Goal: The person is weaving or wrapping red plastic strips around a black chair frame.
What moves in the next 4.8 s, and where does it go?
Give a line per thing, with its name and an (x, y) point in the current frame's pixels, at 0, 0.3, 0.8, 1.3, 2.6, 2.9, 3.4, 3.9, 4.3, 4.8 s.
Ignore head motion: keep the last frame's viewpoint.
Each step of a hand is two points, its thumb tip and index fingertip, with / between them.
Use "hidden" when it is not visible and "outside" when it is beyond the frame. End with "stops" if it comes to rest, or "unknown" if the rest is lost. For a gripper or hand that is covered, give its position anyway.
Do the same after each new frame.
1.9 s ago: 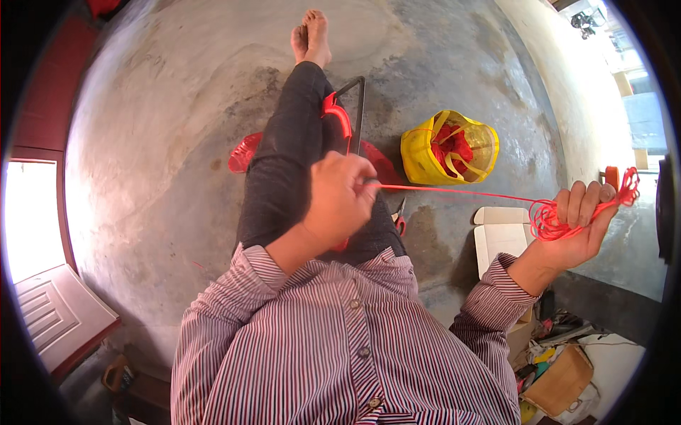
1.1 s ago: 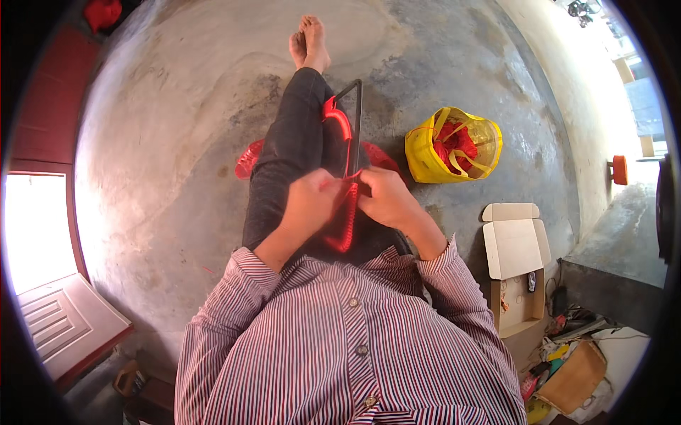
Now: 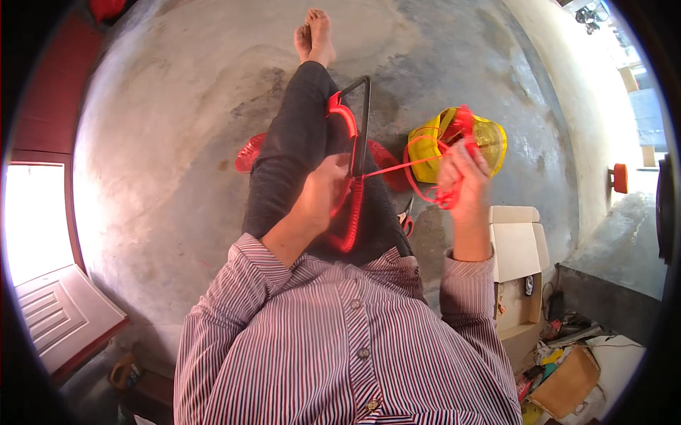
black chair frame with inner ring, partly wrapped in red: (348, 165) (350, 166) (348, 159) (344, 162) (356, 166) (351, 167) (349, 139) (256, 197) (258, 207) (255, 211)
bundle of red plastic strip: (455, 159) (480, 208) (369, 194) hidden (427, 208) (480, 195) (429, 258) (369, 252) (314, 245) (289, 233)
left hand: (342, 174)/(355, 161) (352, 179)/(361, 168) (370, 192)/(382, 189) (336, 200)/(337, 197) (372, 193)/(369, 173) (373, 198)/(358, 179) (422, 218)/(392, 180) (330, 231)/(305, 213) (308, 253)/(309, 225) (298, 238)/(295, 220)
right hand: (455, 149)/(452, 156) (484, 196)/(479, 193) (385, 206)/(365, 223) (354, 200)/(351, 184) (427, 200)/(433, 182) (491, 164)/(482, 168) (426, 260)/(423, 249) (341, 259)/(328, 228) (330, 242)/(319, 216) (335, 220)/(334, 208)

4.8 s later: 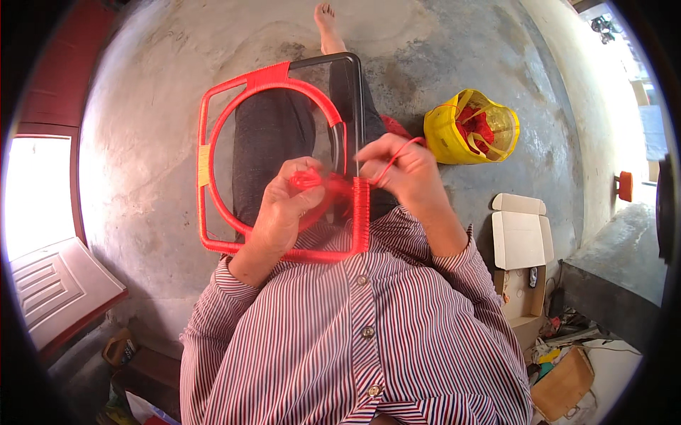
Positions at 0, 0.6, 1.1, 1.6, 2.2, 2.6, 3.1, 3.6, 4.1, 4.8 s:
bundle of red plastic strip: (314, 185) (461, 149) (452, 163) (468, 153) (369, 158) (410, 174) (415, 179) (401, 128) (313, 157) (524, 163)
left hand: (323, 190)/(321, 172) (321, 184)/(323, 157) (348, 181)/(344, 178) (349, 168)/(345, 180) (340, 161)/(340, 177) (346, 170)/(347, 177) (347, 169)/(346, 177) (313, 153)/(317, 169) (336, 189)/(336, 175) (348, 175)/(342, 175)
right hand: (363, 172)/(362, 161) (484, 149)/(472, 147) (448, 142)/(428, 144) (458, 137)/(461, 149) (354, 168)/(359, 178) (392, 162)/(397, 182) (398, 175)/(406, 189) (404, 138)/(404, 113) (353, 189)/(344, 187) (535, 150)/(534, 157)

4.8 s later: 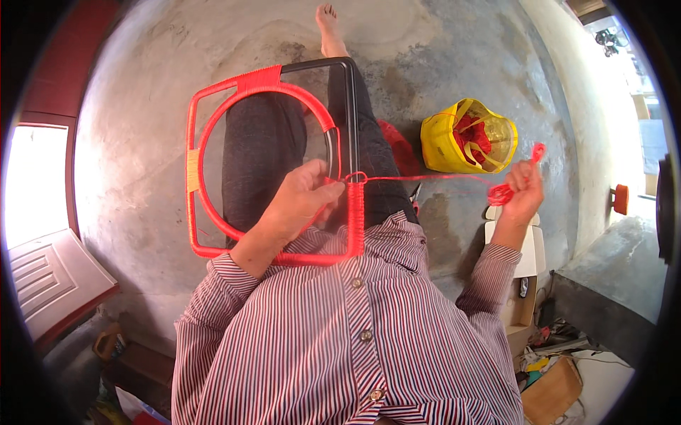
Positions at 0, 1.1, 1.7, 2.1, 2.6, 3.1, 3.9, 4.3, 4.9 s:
bundle of red plastic strip: (519, 176) (433, 179) (377, 167) (334, 159) (503, 174) (404, 188) (452, 170) (350, 155) (426, 181)
left hand: (341, 184)/(335, 184) (339, 180)/(336, 182) (318, 170)/(328, 171) (301, 158)/(316, 169) (322, 159)/(334, 150) (323, 175)/(332, 176) (319, 184)/(334, 177) (317, 174)/(320, 165) (321, 181)/(332, 165)
right hand: (532, 164)/(530, 171) (423, 170)/(428, 158) (357, 183)/(360, 173) (349, 174)/(357, 159) (520, 146)/(510, 139) (393, 176)/(396, 187) (464, 152)/(454, 143) (359, 151)/(372, 134) (448, 181)/(445, 181)

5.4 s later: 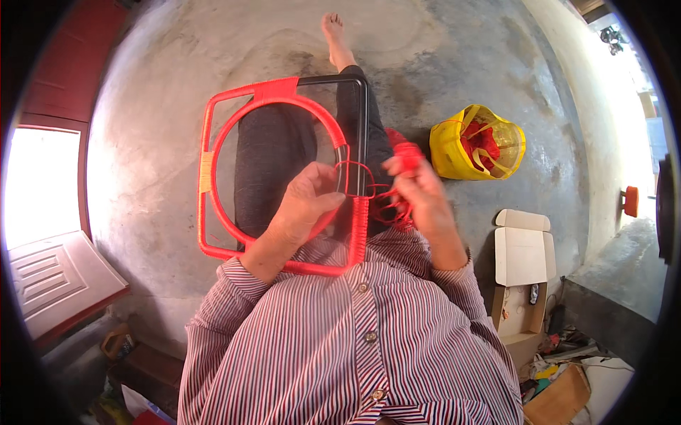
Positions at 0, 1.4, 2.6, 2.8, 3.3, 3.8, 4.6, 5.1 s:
bundle of red plastic strip: (403, 185) (317, 173) (425, 188) (438, 202) (430, 206) (355, 166) (525, 209) (396, 192)
left hand: (340, 196)/(339, 177) (318, 171)/(329, 173) (327, 185)/(340, 183) (325, 186)/(333, 188) (326, 189)/(336, 182) (329, 177)/(327, 164) (333, 183)/(341, 173) (341, 196)/(333, 189)
right hand: (399, 176)/(395, 169) (374, 171)/(378, 156) (409, 189)/(410, 193) (427, 197)/(437, 209) (422, 200)/(422, 206) (355, 161)/(362, 136) (538, 198)/(534, 188) (386, 187)/(388, 177)

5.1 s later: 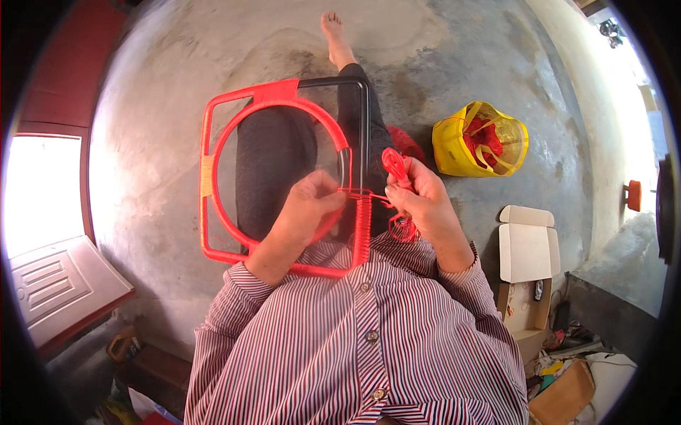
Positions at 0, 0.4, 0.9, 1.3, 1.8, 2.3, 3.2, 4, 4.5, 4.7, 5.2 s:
bundle of red plastic strip: (399, 193) (560, 203) (469, 189) (336, 177) (547, 194) (415, 189) (443, 197) (362, 149) (548, 207) (435, 183) (385, 209)
left hand: (344, 198)/(335, 191) (328, 171)/(336, 173) (341, 189)/(349, 191) (319, 166)/(327, 184) (328, 159)/(350, 153) (326, 180)/(346, 179) (333, 186)/(334, 185) (341, 190)/(344, 178) (340, 178)/(351, 169) (341, 185)/(351, 178) (361, 193)/(347, 171)
right hand: (389, 189)/(391, 179) (576, 190)/(571, 182) (367, 195)/(366, 181) (349, 184)/(349, 165) (558, 165)/(549, 157) (405, 186)/(402, 191) (437, 188)/(438, 192) (365, 194)/(364, 181) (560, 185)/(556, 173) (442, 172)/(439, 161) (397, 208)/(396, 199)

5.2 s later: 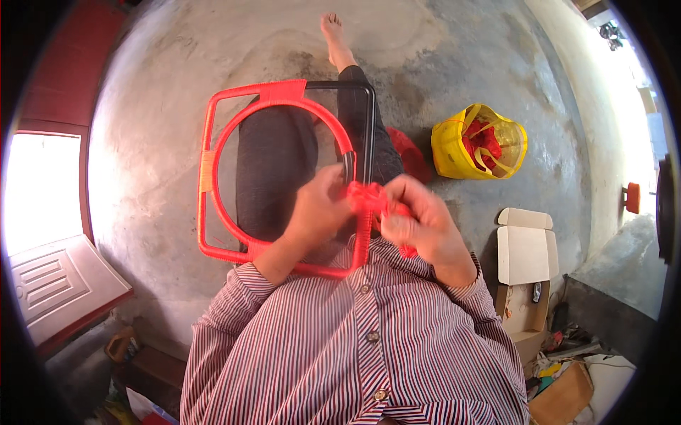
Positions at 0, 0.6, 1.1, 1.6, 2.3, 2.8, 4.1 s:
bundle of red plastic strip: (383, 210) (326, 179) (460, 183) (394, 180) (402, 217) (391, 216) (390, 154)
left hand: (359, 195)/(345, 174) (326, 170)/(337, 177) (322, 173)/(332, 180) (326, 184)/(342, 178) (330, 195)/(346, 195) (332, 204)/(339, 197) (334, 168)/(341, 164)
right hand: (394, 210)/(394, 200) (372, 175)/(372, 157) (488, 166)/(479, 165) (377, 181)/(378, 189) (391, 227)/(397, 231) (385, 229)/(385, 228) (395, 161)/(393, 141)

